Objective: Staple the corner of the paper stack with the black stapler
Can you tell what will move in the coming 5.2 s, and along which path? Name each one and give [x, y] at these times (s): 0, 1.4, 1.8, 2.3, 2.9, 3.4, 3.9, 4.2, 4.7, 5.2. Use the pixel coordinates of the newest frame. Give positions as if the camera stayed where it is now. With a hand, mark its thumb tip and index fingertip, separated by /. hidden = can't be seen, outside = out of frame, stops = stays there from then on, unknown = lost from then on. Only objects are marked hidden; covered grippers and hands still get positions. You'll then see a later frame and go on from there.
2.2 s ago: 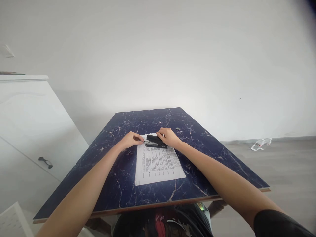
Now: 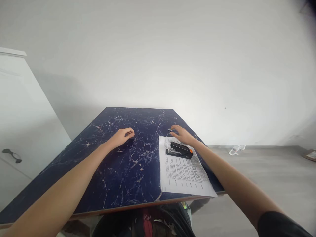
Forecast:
black stapler: [180, 151] [113, 147] [123, 146] [144, 144] [142, 141] [143, 140] [143, 141] [143, 140] [140, 136] [141, 136]
stack of printed white paper: [182, 167] [111, 166] [122, 164] [144, 159] stops
left hand: [134, 134]/[134, 135] [109, 118]/[110, 120] [110, 119]/[112, 121] [129, 143]/[129, 140] [127, 146]/[123, 142] [133, 146]/[132, 143] [133, 147]/[134, 143] [133, 147]/[134, 142] [134, 138]/[132, 137] [132, 135]/[132, 135]
right hand: [171, 132]/[170, 129] [106, 135]/[103, 128] [127, 140]/[120, 144] [145, 136]/[140, 136] [144, 143]/[143, 139] [153, 139]/[147, 139] [153, 140]/[146, 139] [151, 137]/[146, 138] [147, 138]/[141, 136] [146, 141]/[137, 140]

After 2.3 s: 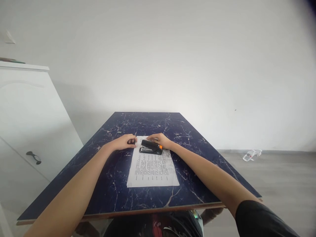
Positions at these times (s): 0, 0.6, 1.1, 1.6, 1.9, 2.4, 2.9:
black stapler: [151, 147] [149, 144] [150, 144] [150, 145] [150, 144] [148, 140] [148, 140]
left hand: [137, 146]/[137, 143] [135, 149]/[131, 146] [141, 150]/[140, 147] [141, 150]/[141, 147] [140, 150]/[141, 146] [141, 141]/[139, 141] [140, 138]/[140, 139]
right hand: [152, 140]/[148, 140] [151, 147]/[150, 143] [160, 143]/[154, 143] [160, 144]/[154, 143] [158, 141]/[153, 142] [155, 142]/[149, 140] [153, 145]/[145, 144]

